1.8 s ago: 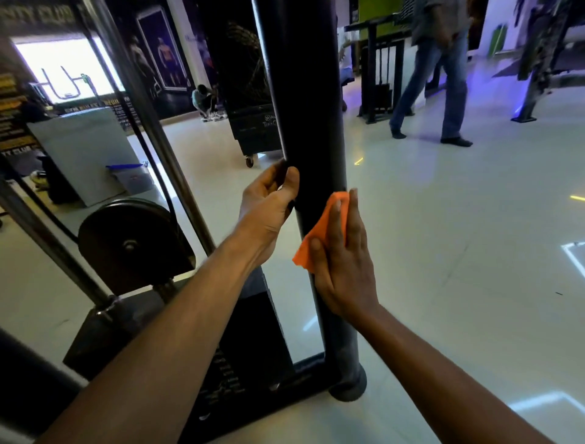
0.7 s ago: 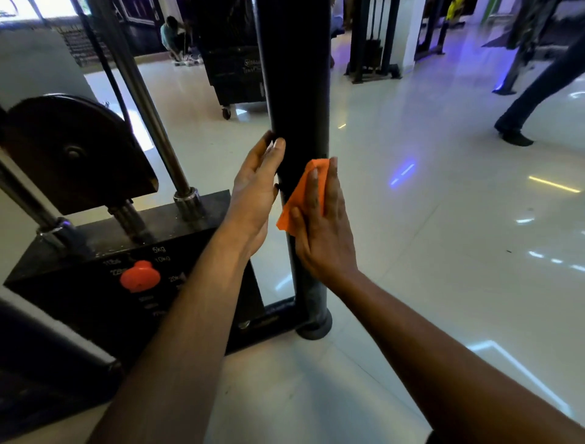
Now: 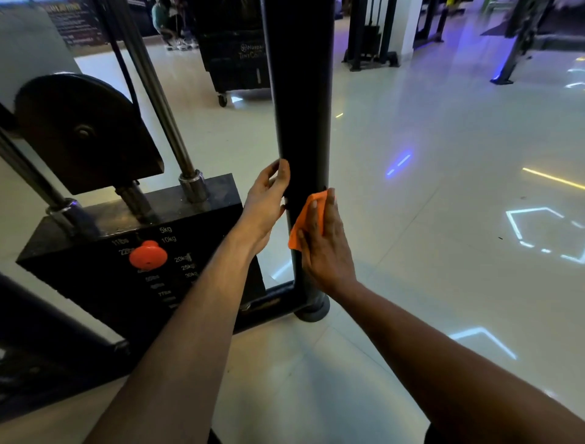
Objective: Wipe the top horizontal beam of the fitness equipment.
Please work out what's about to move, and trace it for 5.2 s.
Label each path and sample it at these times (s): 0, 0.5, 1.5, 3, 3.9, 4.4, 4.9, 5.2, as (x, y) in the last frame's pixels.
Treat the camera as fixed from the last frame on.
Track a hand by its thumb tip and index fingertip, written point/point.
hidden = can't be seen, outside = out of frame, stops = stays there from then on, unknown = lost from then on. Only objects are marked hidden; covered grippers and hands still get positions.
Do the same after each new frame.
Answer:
orange cleaning cloth: (308, 219) (310, 220) (316, 250) (314, 283) (313, 290) (312, 288) (311, 291) (314, 295)
left hand: (288, 164)/(284, 162) (290, 178)/(283, 168) (292, 187)/(290, 182) (297, 266)/(295, 252) stops
right hand: (299, 235)/(323, 196) (296, 244)/(316, 206) (305, 275)/(320, 236) (306, 291)/(325, 269) (304, 296)/(325, 278) (308, 287)/(335, 275) (308, 288)/(332, 277) (308, 297)/(330, 277)

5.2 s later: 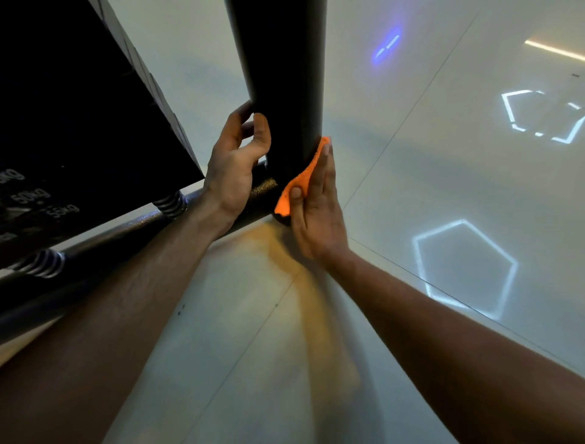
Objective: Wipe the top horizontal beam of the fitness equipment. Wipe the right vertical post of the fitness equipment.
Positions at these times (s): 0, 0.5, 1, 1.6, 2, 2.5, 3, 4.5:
left hand: (264, 118)/(262, 102) (272, 118)/(266, 112) (269, 145)/(265, 128) unknown
right hand: (291, 183)/(328, 143) (291, 189)/(328, 151) (316, 183)/(326, 153) unknown

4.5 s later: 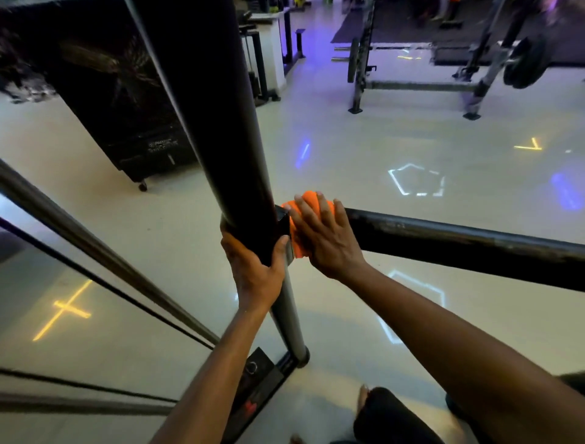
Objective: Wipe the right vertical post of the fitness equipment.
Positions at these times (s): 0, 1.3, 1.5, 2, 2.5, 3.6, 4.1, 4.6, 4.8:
orange cleaning cloth: (309, 220) (321, 221) (343, 225) (339, 225) (373, 230) (416, 240) (412, 238) (435, 243) (440, 243)
left hand: (285, 237)/(226, 216) (284, 240)/(225, 219) (285, 241)/(226, 219) (282, 243)/(227, 226) (331, 291)/(313, 271) (336, 223)/(339, 210) (354, 223)/(355, 210) (372, 228)/(373, 210) (384, 229)/(387, 211)
right hand: (305, 232)/(294, 202) (304, 232)/(304, 202) (337, 240)/(332, 205) (335, 236)/(331, 209) (359, 234)/(369, 206) (381, 232)/(388, 208) (390, 233)/(402, 211) (412, 234)/(422, 215) (429, 246)/(436, 222)

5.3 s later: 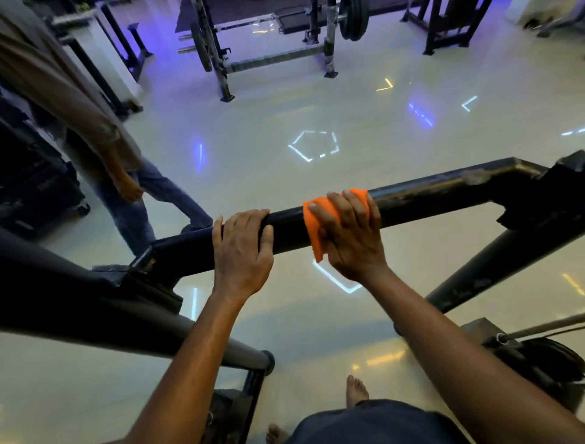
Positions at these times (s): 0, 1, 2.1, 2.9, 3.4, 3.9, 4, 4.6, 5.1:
orange cleaning cloth: (335, 218) (354, 216) (401, 203) (452, 188) (475, 184) (494, 178) (491, 178) (493, 182) (499, 178)
left hand: (265, 227)/(265, 214) (278, 226)/(285, 204) (325, 220)/(318, 199) (359, 203)/(352, 191) (388, 202)/(384, 185) (410, 194)/(403, 179) (420, 192)/(411, 177) (443, 187)/(443, 165) (445, 188)/(444, 167)
right hand: (327, 224)/(320, 199) (330, 228)/(335, 202) (377, 207)/(381, 182) (433, 195)/(432, 171) (460, 184)/(459, 163) (483, 180)/(481, 158) (470, 180)/(468, 161) (480, 189)/(485, 163) (487, 183)/(510, 151)

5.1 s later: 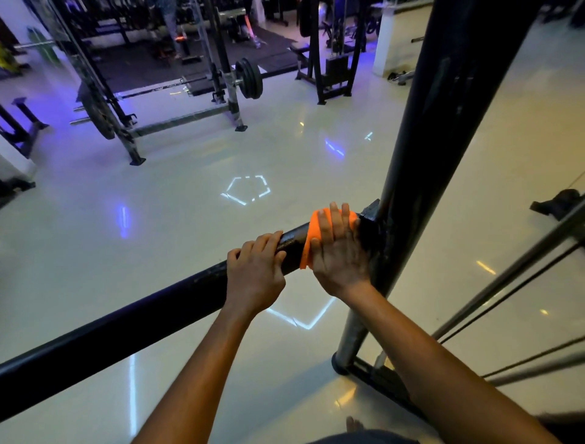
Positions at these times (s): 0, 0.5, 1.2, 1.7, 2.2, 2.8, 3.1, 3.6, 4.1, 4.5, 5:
orange cleaning cloth: (326, 233) (325, 237) (323, 234) (321, 229) (319, 230) (328, 250) (363, 252) outside hidden hidden hidden
left hand: (279, 252)/(277, 231) (278, 253)/(277, 232) (290, 254)/(278, 233) (289, 254)/(279, 233) (289, 253)/(280, 233) (288, 256)/(284, 236) (324, 250)/(330, 225) outside unknown
right hand: (318, 238)/(327, 208) (317, 241)/(320, 214) (311, 240)/(311, 213) (310, 237)/(305, 218) (308, 240)/(302, 219) (319, 239)/(313, 223) (356, 236)/(353, 208) unknown

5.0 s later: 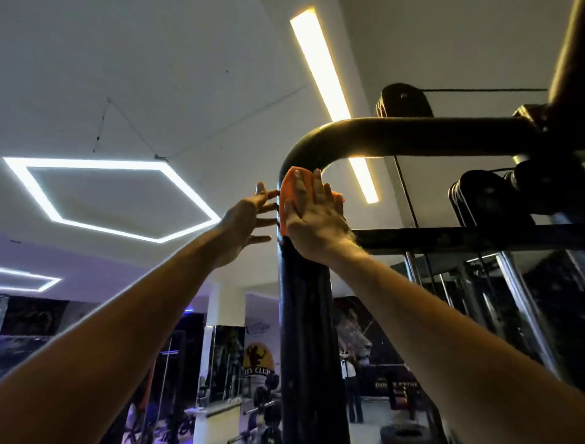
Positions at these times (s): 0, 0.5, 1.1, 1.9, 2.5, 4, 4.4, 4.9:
orange cleaning cloth: (305, 202) (301, 207) (305, 267) (301, 282) (311, 351) (306, 418) (303, 436) outside
left hand: (262, 183)/(281, 195) (258, 188)/(280, 195) (259, 208)/(281, 214) (286, 233)/(277, 219) (288, 266)/(280, 251) (285, 331)/(278, 305) (278, 339)/(279, 320) (283, 407)/(282, 368)
right hand: (287, 200)/(299, 169) (281, 207)/(296, 174) (285, 279)/(294, 240) (287, 287)/(309, 243) (294, 368)/(310, 317) (292, 432)/(320, 377) outside/(296, 385) outside

